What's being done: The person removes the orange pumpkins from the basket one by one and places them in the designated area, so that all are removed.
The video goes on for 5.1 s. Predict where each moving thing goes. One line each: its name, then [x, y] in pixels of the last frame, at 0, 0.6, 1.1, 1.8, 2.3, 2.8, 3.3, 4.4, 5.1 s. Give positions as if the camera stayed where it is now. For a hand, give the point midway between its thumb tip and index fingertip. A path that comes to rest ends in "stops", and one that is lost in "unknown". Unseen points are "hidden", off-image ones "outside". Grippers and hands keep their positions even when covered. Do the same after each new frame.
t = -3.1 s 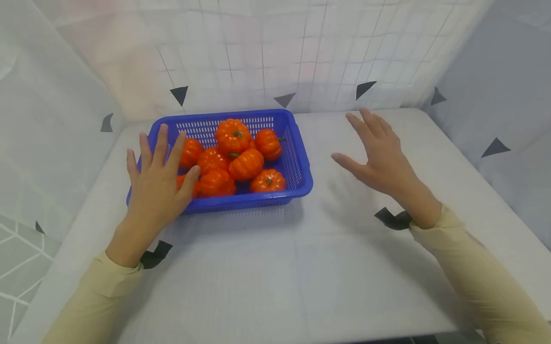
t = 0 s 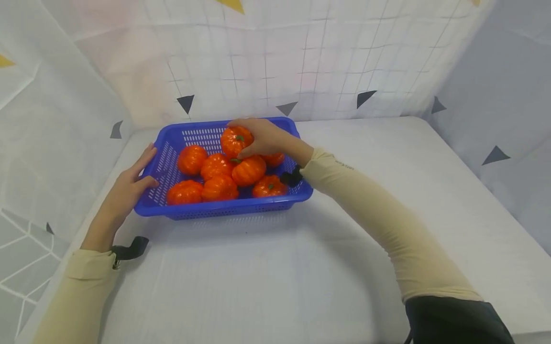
orange toy pumpkin: [237, 142] [245, 131] [258, 128] [278, 120] [295, 116] [312, 113] [319, 119] [319, 137] [318, 147]
right hand: [238, 141] [246, 129] [259, 124] [282, 118] [301, 112] [318, 109] [326, 114] [326, 133] [325, 140]

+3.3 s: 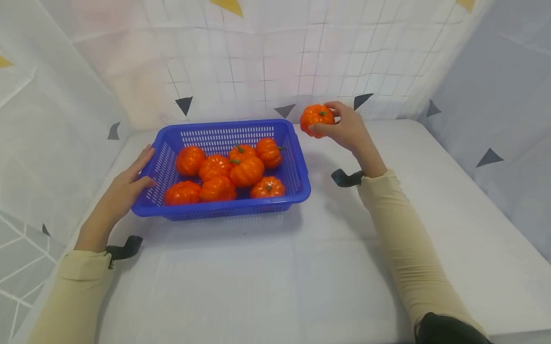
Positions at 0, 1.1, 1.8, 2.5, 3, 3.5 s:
orange toy pumpkin: [317, 120] [317, 139] [316, 148] stops
right hand: [324, 116] [324, 134] [323, 142] [323, 141] [323, 128] [296, 123]

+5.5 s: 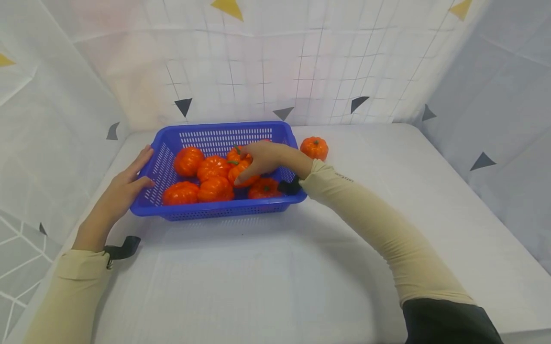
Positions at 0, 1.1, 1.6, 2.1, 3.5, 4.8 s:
orange toy pumpkin: [244, 173] [246, 158] [266, 136] [283, 130] [328, 124] [343, 133]
right hand: [243, 170] [251, 151] [266, 135] [283, 127] [331, 120] [347, 129]

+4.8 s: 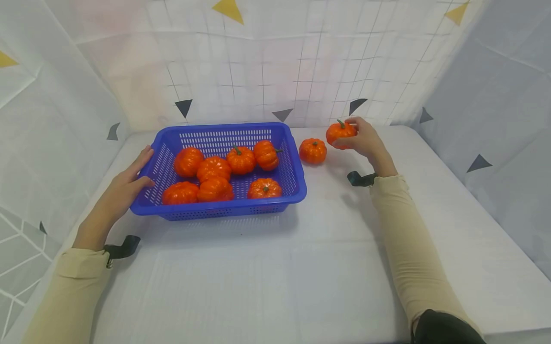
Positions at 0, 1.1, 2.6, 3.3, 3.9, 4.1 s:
orange toy pumpkin: [341, 135] [341, 148] stops
right hand: [346, 131] [346, 144] [343, 136] [328, 124] [279, 110] [263, 108]

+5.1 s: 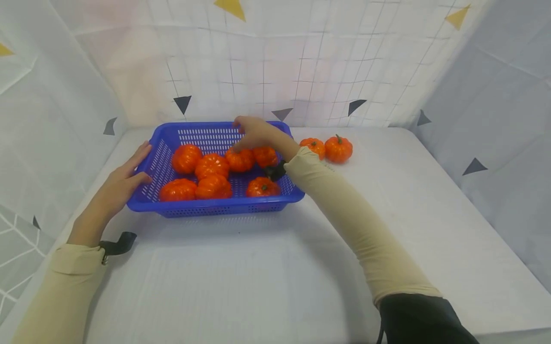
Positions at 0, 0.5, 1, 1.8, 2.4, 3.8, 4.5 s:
orange toy pumpkin: [240, 160] [240, 160] [239, 159] [240, 158] [239, 153] [241, 141] [250, 134]
right hand: [238, 140] [240, 147] [244, 156] [244, 157] [243, 152] [240, 141] [249, 133]

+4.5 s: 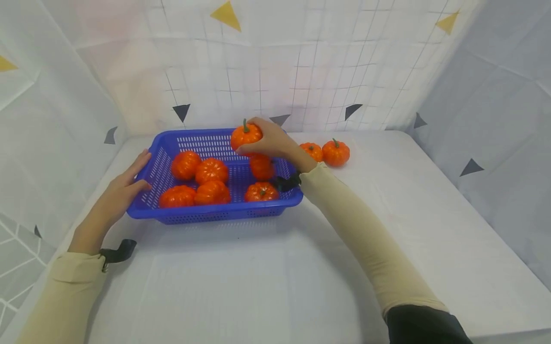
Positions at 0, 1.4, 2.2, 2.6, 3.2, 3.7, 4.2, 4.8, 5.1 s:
orange toy pumpkin: [247, 140] [274, 130] [305, 135] [324, 128] [343, 128] [355, 129] [361, 135] [365, 143] [365, 147]
right hand: [247, 139] [275, 129] [307, 132] [327, 126] [347, 125] [358, 126] [368, 130] [372, 139] [371, 143]

